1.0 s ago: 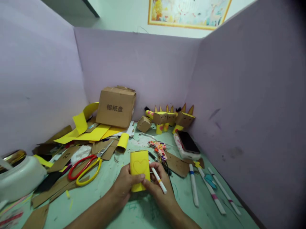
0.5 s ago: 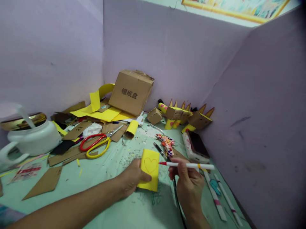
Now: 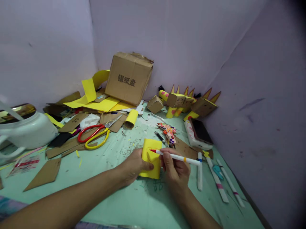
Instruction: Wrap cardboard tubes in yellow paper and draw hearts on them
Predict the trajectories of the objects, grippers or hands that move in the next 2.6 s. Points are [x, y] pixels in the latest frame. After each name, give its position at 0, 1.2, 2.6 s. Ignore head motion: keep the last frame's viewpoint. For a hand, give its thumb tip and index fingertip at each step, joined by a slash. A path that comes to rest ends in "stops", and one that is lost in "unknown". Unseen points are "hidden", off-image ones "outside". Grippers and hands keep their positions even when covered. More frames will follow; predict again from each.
white marker with an orange band: [175, 157] [173, 157] [170, 165]
right hand: [165, 154]/[160, 152] [162, 153]/[157, 151] [157, 159]/[156, 160]

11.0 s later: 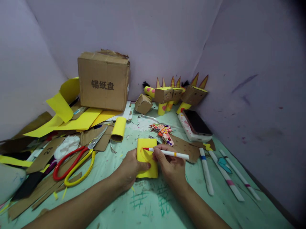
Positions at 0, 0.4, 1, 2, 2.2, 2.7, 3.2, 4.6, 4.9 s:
white marker with an orange band: [166, 153] [167, 153] [163, 162] [167, 142] [167, 145] [161, 153] [163, 152] [160, 158] [161, 158]
left hand: [154, 169]/[154, 152] [154, 168]/[154, 151] [155, 164]/[152, 151] [149, 165]/[150, 151] stops
right hand: [155, 149]/[153, 152] [156, 149]/[154, 151] [151, 159]/[148, 159] [170, 149]/[167, 140] [170, 150]/[164, 146] [164, 156]/[157, 152] [168, 156]/[156, 151] [170, 160]/[155, 155] [171, 160]/[155, 156]

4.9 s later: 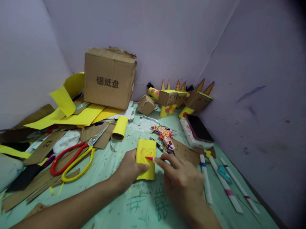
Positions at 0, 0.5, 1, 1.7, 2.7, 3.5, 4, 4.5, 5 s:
white marker with an orange band: [162, 161] [162, 161] [161, 160] [182, 168] [173, 169] [170, 170] [169, 169] [169, 170] [170, 171]
left hand: [150, 169]/[152, 156] [150, 169]/[152, 157] [152, 168]/[152, 156] [152, 170]/[153, 156] [156, 171]/[154, 158] stops
right hand: [172, 164]/[156, 158] [172, 162]/[157, 159] [166, 164]/[155, 160] [181, 157]/[167, 164] [158, 159]/[157, 162] [155, 162]/[154, 164] stops

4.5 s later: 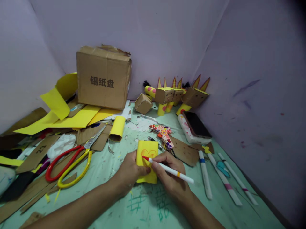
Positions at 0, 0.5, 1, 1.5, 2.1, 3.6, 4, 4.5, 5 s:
white marker with an orange band: [168, 169] [170, 170] [170, 170] [170, 171] [172, 170] [173, 175] [173, 174] [174, 175] [176, 171]
right hand: [153, 163]/[153, 166] [154, 161]/[154, 164] [155, 160]/[155, 164] [154, 160]/[154, 164] [155, 161]/[156, 167] [160, 165]/[157, 166] [159, 164]/[156, 165] [159, 165]/[156, 166] [162, 163]/[159, 165]

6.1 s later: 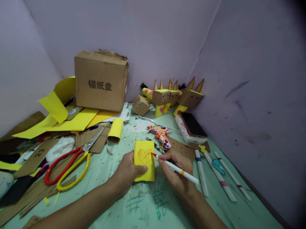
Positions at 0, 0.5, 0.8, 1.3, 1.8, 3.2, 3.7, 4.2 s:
white marker with an orange band: [175, 168] [172, 175] [177, 166] [163, 179] [164, 176] [177, 149] [156, 151] [144, 166]
left hand: [150, 170]/[150, 157] [150, 169]/[149, 156] [150, 167]/[150, 154] [147, 167]/[146, 154] [148, 166]/[147, 154] [149, 162]/[145, 153] unknown
right hand: [161, 160]/[159, 163] [159, 165]/[157, 167] [166, 157]/[161, 155] [155, 171]/[151, 171] [155, 168]/[152, 168] [175, 141]/[170, 151] [154, 153]/[150, 161] [146, 172]/[139, 182]

